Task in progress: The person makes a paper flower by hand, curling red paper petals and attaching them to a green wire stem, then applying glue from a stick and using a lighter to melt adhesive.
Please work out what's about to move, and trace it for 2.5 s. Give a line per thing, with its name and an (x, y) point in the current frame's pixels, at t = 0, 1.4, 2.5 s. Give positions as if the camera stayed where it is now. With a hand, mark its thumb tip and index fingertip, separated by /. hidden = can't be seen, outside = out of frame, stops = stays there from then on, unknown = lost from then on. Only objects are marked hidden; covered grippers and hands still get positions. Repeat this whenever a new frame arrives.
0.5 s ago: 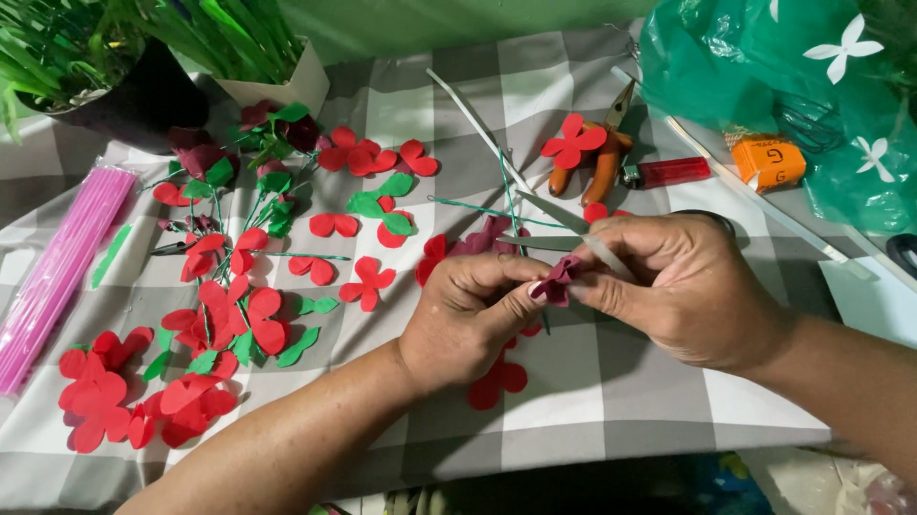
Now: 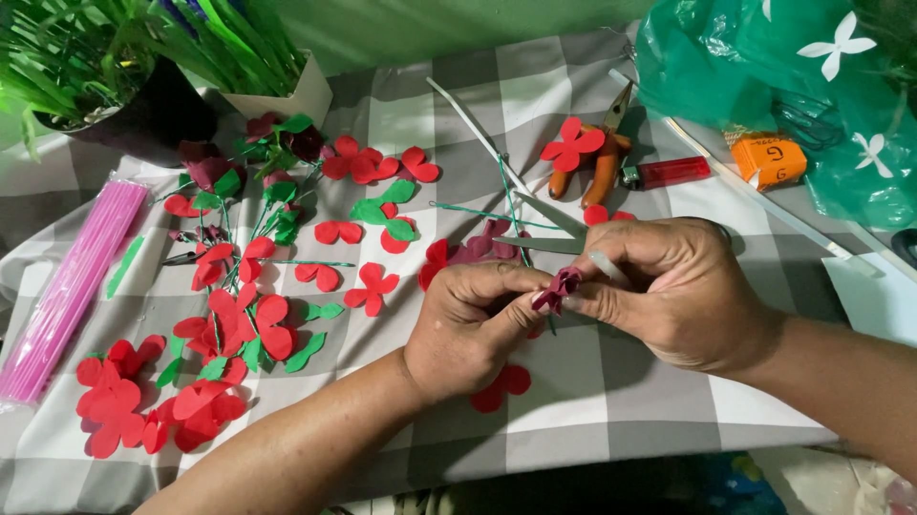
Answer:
short translucent glue stick: (608, 267) (670, 237) (756, 197)
right hand: (562, 299)/(590, 304) (615, 275)/(593, 251) (733, 236)/(759, 268)

